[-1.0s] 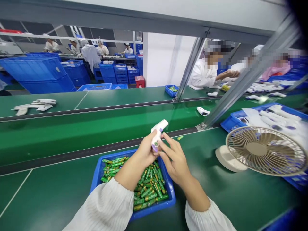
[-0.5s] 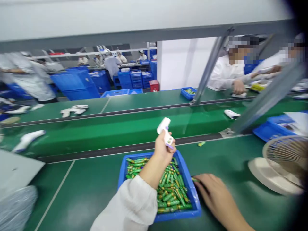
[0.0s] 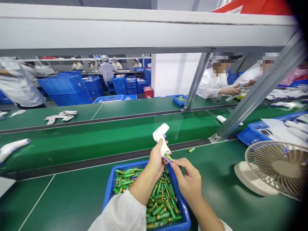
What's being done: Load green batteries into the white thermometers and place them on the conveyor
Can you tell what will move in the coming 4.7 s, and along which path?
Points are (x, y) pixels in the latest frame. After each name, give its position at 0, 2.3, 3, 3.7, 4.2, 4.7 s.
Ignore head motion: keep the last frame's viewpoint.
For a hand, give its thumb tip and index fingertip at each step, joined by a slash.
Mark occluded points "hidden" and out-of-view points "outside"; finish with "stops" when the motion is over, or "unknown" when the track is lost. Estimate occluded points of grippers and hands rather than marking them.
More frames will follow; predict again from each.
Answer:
white thermometer with purple trim: (162, 138) (178, 125) stops
white thermometer with purple trim: (12, 149) (12, 149) (12, 149) (12, 149) (12, 149) (91, 137)
left hand: (162, 138)/(167, 142) (133, 138)/(130, 136) (131, 136)/(131, 134) (131, 135)/(131, 133) (109, 130)/(108, 129) (97, 138)/(90, 139)
right hand: (172, 164)/(170, 164) (149, 197)/(145, 190) (150, 201)/(149, 204) (142, 211)/(137, 209) (140, 214)/(136, 217) (141, 211)/(140, 214)

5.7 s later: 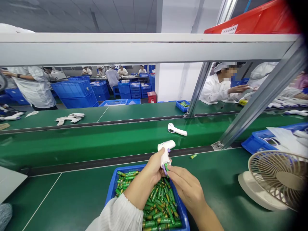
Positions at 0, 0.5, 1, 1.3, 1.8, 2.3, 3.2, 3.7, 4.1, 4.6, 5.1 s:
white thermometer with purple trim: (166, 153) (165, 153) (164, 152) (163, 153) (164, 154) (167, 154) (163, 154) (164, 155) (166, 155) (166, 155) (142, 145)
pair of green batteries: (167, 167) (166, 166) (167, 167) (168, 167) (167, 167) (168, 167) (172, 167) (173, 166) hidden hidden hidden
left hand: (164, 148)/(170, 154) (164, 147)/(170, 156) (164, 146)/(169, 155) (164, 147)/(168, 156) (165, 149)/(169, 157) (167, 150)/(172, 156) (165, 150)/(171, 157) (167, 150)/(172, 158) (171, 150)/(176, 158) (170, 150)/(173, 156) (150, 139)/(149, 143)
right hand: (174, 177)/(166, 172) (174, 177)/(166, 173) (177, 176)/(169, 173) (177, 174)/(169, 172) (176, 176)/(167, 172) (176, 177)/(166, 174) (178, 174)/(168, 171) (178, 174)/(174, 158) (179, 170)/(175, 164) (179, 168)/(176, 165) (169, 173)/(166, 163)

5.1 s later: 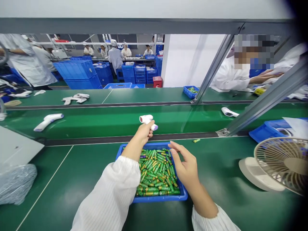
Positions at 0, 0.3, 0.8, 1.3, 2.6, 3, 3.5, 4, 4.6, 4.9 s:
white thermometer with purple trim: (148, 121) (226, 109) stops
white thermometer with purple trim: (48, 121) (48, 121) (48, 121) (48, 121) (48, 121) (48, 121) (48, 121) (48, 121) (125, 95) (203, 94)
pair of green batteries: hidden hidden hidden hidden (175, 134) (180, 136) (179, 139) (172, 143) (167, 142) (170, 138)
left hand: (155, 121)/(153, 124) (143, 125)/(138, 120) (140, 121)/(139, 119) (142, 121)/(140, 119) (178, 131)/(176, 127) (182, 136)/(183, 132) (181, 143)/(182, 130) (142, 111)/(143, 111) (132, 110)/(131, 110) (162, 115)/(168, 123)
right hand: (173, 151)/(170, 142) (163, 158)/(159, 155) (154, 168)/(151, 171) (156, 167)/(154, 170) (180, 137)/(178, 134) (180, 138)/(178, 133) (179, 138)/(178, 136) (172, 142)/(170, 138) (167, 144)/(166, 144) (172, 141)/(169, 139)

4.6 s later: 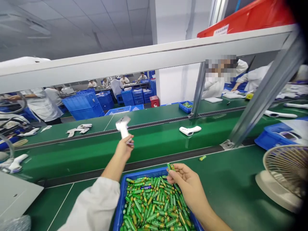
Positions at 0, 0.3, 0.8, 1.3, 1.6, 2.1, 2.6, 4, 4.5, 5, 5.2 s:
white thermometer with purple trim: (124, 128) (165, 134) (172, 136) (171, 136) (169, 138) (171, 148) (176, 155) (156, 136) (164, 135) stops
white thermometer with purple trim: (16, 164) (16, 164) (16, 164) (16, 164) (16, 164) (16, 164) (16, 164) (16, 164) (16, 164) (65, 139) (94, 138)
pair of green batteries: (170, 167) (173, 162) (174, 164) (178, 162) (182, 164) (188, 168) (176, 165) hidden hidden hidden hidden
left hand: (133, 136)/(132, 136) (161, 139)/(169, 145) (166, 143)/(176, 152) (174, 147)/(176, 150) (179, 149)/(175, 149) (186, 155)/(180, 156) (178, 155)/(181, 157) (155, 145)/(153, 142) (100, 144)/(98, 143) (96, 141)/(92, 142) (118, 139)/(120, 140)
right hand: (171, 170)/(170, 169) (175, 166)/(172, 163) (175, 165)/(173, 164) (179, 162)/(177, 161) (181, 160)/(179, 157) (194, 160)/(189, 150) (175, 174)/(177, 160) (180, 163)/(178, 160) unknown

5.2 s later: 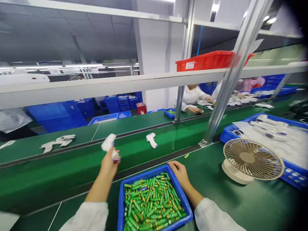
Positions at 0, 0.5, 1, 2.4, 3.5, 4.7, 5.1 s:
white thermometer with purple trim: (110, 146) (146, 148) (129, 155) (153, 152) (156, 146) (164, 155) (162, 157)
pair of green batteries: hidden hidden hidden (165, 165) (161, 169) (161, 171) hidden
left hand: (114, 148)/(115, 149) (145, 150)/(147, 152) (135, 153)/(138, 156) (152, 153)/(156, 158) (153, 154)/(158, 159) (160, 157)/(162, 164) (162, 159)/(165, 166)
right hand: (169, 163)/(167, 165) (172, 164)/(170, 164) (152, 197)/(148, 193) (165, 167)/(163, 164) (160, 171)/(160, 162) (161, 174)/(161, 165) (165, 168)/(164, 169)

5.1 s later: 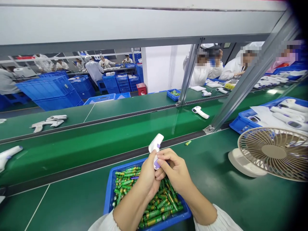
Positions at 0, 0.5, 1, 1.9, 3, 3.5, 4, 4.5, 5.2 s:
white thermometer with purple trim: (156, 149) (151, 139) (154, 143) (160, 147) (156, 124) (126, 133) (135, 135) (143, 132) (131, 138)
green battery: hidden hidden hidden hidden hidden hidden (155, 161) (151, 155) (138, 147)
left hand: (158, 148)/(161, 155) (159, 147)/(154, 144) (158, 156)/(153, 143) (161, 149)/(163, 148) (164, 132)/(160, 133) (132, 136)/(134, 139) (138, 137)/(142, 139) (145, 138)/(148, 139) (132, 138)/(136, 138)
right hand: (161, 160)/(159, 161) (169, 156)/(167, 150) (170, 152)/(167, 147) (160, 177)/(160, 152) (172, 152)/(170, 144) (170, 156)/(166, 152) (156, 166)/(153, 164) (150, 156)/(156, 151) (150, 168)/(146, 167)

